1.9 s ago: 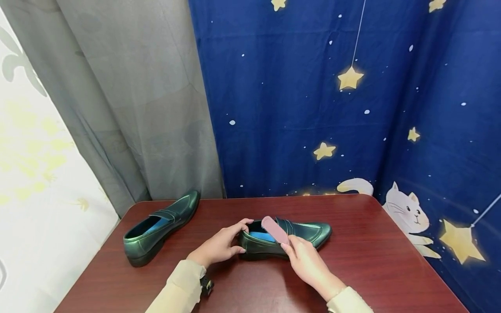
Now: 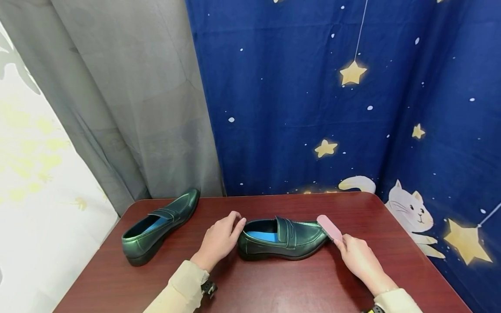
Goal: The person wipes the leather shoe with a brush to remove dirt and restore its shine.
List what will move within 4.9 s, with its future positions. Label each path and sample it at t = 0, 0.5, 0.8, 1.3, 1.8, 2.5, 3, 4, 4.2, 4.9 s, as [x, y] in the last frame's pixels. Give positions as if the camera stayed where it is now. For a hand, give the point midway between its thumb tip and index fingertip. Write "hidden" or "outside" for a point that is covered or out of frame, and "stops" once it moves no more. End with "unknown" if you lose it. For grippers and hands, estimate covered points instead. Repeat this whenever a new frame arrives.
dark green leather loafer: [283, 240] [283, 240] [284, 240] [283, 227] [281, 222] [280, 225] [279, 227] stops

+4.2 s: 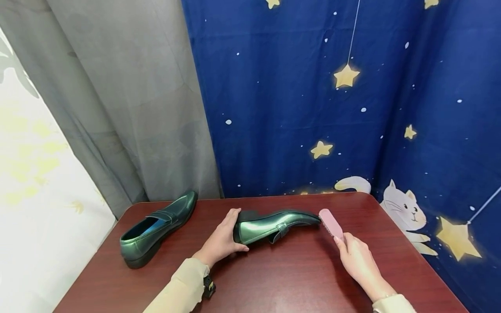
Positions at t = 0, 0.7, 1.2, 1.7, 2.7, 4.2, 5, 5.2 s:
pink shoe brush: [332, 224] [327, 227] [324, 227] [318, 225] [283, 229] [248, 241] [253, 240] [256, 239]
left hand: [240, 229] [239, 231] [240, 234] [240, 236] [243, 239] stops
right hand: [336, 239] [330, 242] [326, 243] [321, 243] [286, 244] [253, 256] [258, 255] [262, 255]

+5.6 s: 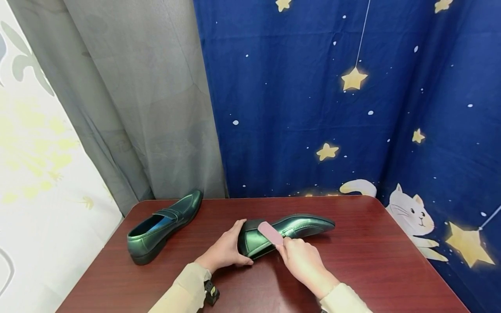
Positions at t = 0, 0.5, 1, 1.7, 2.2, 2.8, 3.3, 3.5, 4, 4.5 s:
pink shoe brush: [272, 235] [283, 231] [310, 225] [330, 227] [338, 228] [340, 228] [336, 228] [334, 227] [317, 225] [303, 226]
right hand: [277, 250] [290, 246] [315, 241] [334, 242] [342, 244] [344, 246] [339, 245] [336, 244] [320, 242] [306, 241]

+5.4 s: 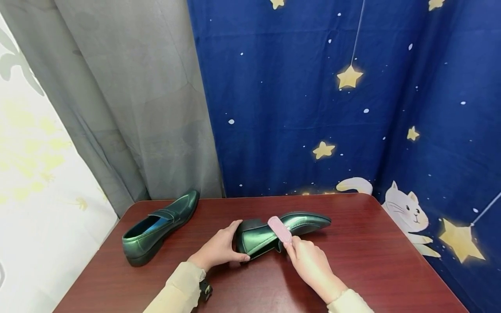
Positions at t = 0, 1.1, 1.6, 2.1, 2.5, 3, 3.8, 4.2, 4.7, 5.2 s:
pink shoe brush: [280, 230] [256, 241] [250, 243] [249, 243] [254, 241] [265, 235] [277, 230] [282, 227] [295, 223] [309, 222]
right hand: [285, 249] [262, 257] [256, 259] [256, 258] [260, 256] [271, 250] [282, 246] [288, 243] [300, 239] [314, 239]

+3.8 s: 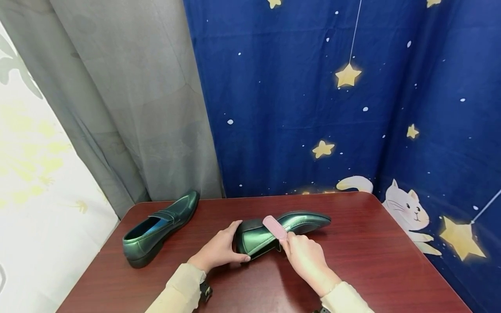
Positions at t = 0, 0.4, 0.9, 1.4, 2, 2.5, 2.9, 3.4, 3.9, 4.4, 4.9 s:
pink shoe brush: [276, 230] [282, 226] [295, 222] [309, 222] [325, 223] [331, 225] [330, 224] [322, 222] [311, 222] [301, 223] [294, 225]
right hand: [282, 245] [288, 242] [300, 239] [314, 239] [328, 243] [333, 242] [333, 243] [325, 241] [314, 240] [306, 242] [299, 243]

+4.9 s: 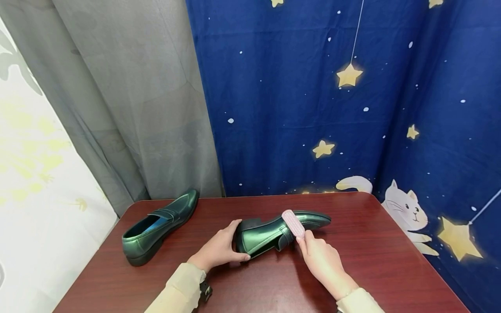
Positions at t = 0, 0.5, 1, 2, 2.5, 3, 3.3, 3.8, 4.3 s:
pink shoe brush: [294, 224] [288, 227] [277, 232] [255, 241] [248, 242] [255, 236] [260, 235] [267, 231] [275, 228]
right hand: [298, 242] [293, 245] [282, 249] [261, 257] [254, 258] [263, 251] [267, 249] [274, 245] [282, 243]

